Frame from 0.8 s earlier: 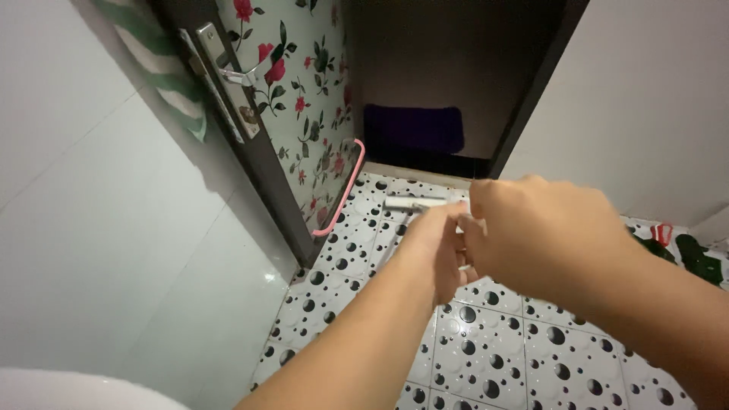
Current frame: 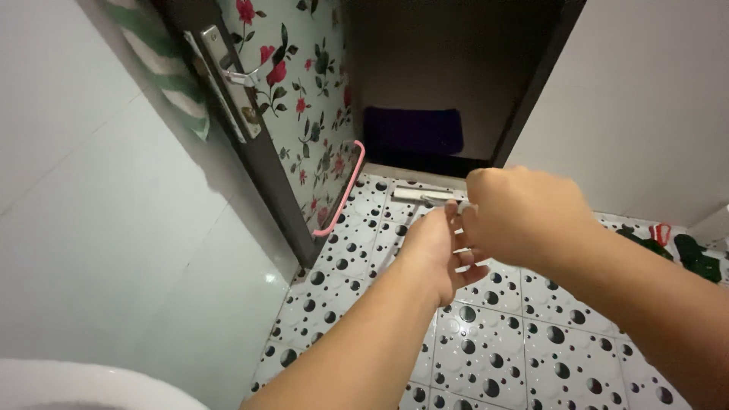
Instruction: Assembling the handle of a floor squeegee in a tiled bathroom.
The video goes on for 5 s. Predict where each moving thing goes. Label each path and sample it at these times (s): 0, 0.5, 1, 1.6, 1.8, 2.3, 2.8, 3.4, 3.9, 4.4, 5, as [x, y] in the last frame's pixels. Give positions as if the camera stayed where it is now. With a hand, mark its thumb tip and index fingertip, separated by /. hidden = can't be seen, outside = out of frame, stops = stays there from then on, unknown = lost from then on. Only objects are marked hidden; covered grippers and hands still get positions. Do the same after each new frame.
white floor squeegee with metal handle: [437, 199] [453, 196] [485, 221] [488, 212] [498, 221] [508, 252] [475, 245] [475, 248] [466, 254] [474, 265] [459, 265]
left hand: [452, 209]/[468, 217] [478, 197]/[502, 210] [471, 205]/[489, 222] [510, 249]/[516, 214] [523, 274]/[535, 246] [617, 280]/[590, 280] [561, 243]/[540, 248] [577, 252]/[572, 229] [552, 265]/[550, 242] [593, 276]/[585, 254] [569, 282]/[567, 266]
right hand: [475, 216]/[488, 215] [490, 204]/[497, 200] [537, 232]/[541, 223] [541, 238]/[542, 240] [575, 272]/[582, 265] outside outside outside/[707, 136] outside/[672, 206] outside outside/[672, 219]

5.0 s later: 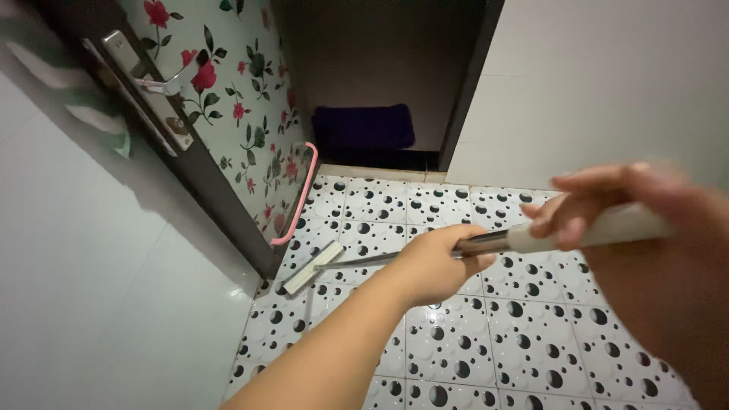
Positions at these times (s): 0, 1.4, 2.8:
white floor squeegee with metal handle: [387, 257] [390, 267] [365, 262]
left hand: [492, 262]/[491, 246] [508, 269]/[475, 266] [448, 269]/[422, 259]
right hand: [628, 184]/[559, 195] [692, 147]/[566, 215] [611, 185]/[527, 238]

